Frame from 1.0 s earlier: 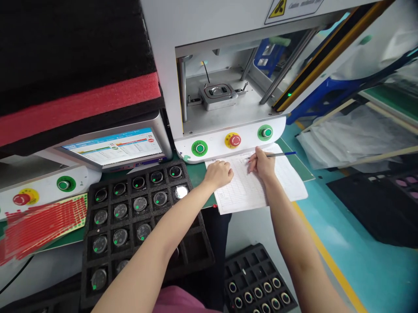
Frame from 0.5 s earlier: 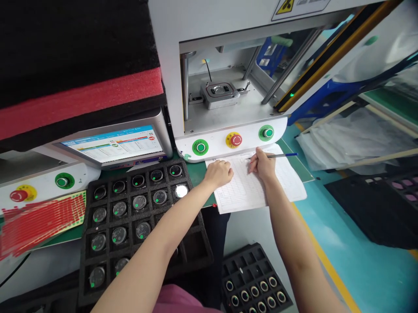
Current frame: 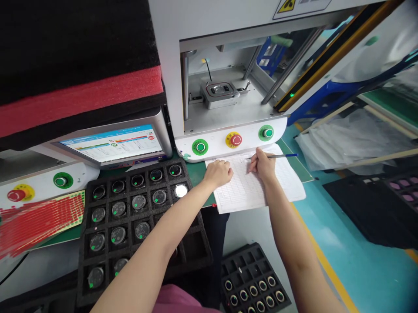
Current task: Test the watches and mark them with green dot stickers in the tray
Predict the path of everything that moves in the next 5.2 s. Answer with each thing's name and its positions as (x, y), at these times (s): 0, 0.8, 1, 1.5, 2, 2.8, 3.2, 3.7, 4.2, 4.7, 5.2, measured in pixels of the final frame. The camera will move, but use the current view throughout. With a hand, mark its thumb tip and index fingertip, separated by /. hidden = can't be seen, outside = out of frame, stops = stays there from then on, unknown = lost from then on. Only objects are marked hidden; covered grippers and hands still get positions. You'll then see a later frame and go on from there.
blue ballpoint pen: (273, 156) (268, 165) (256, 156) stops
black foam tray of watches with green dot stickers: (140, 220) (140, 220) (140, 220) (140, 220) (136, 236) outside outside (333, 308) (295, 285) (289, 284) (292, 295)
left hand: (232, 173)/(228, 168) (217, 180)/(216, 180) (137, 216)/(139, 216) (54, 275)/(59, 276) (90, 253)/(93, 251) (162, 271)/(160, 248) (314, 271)/(294, 256) (309, 255)/(307, 248) (293, 258)/(291, 252) (296, 270)/(294, 266) (286, 263)/(293, 267)
right hand: (254, 147)/(249, 151) (263, 160)/(269, 160) (258, 170)/(269, 165) (248, 196)/(254, 192) (190, 238)/(213, 222) outside outside outside (252, 285)/(250, 291) (243, 272)/(240, 277) (250, 285)/(245, 287)

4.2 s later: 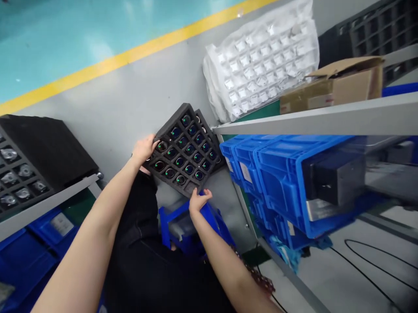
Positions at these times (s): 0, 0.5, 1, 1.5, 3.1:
black foam tray of watches with green dot stickers: (184, 151) (187, 149) (194, 151) (172, 301) hidden
left hand: (158, 141)/(155, 138) (173, 131)/(172, 128) (169, 144)/(172, 133) outside outside
right hand: (198, 185)/(204, 184) (191, 188)/(196, 188) (199, 183)/(203, 183) outside/(119, 290) outside

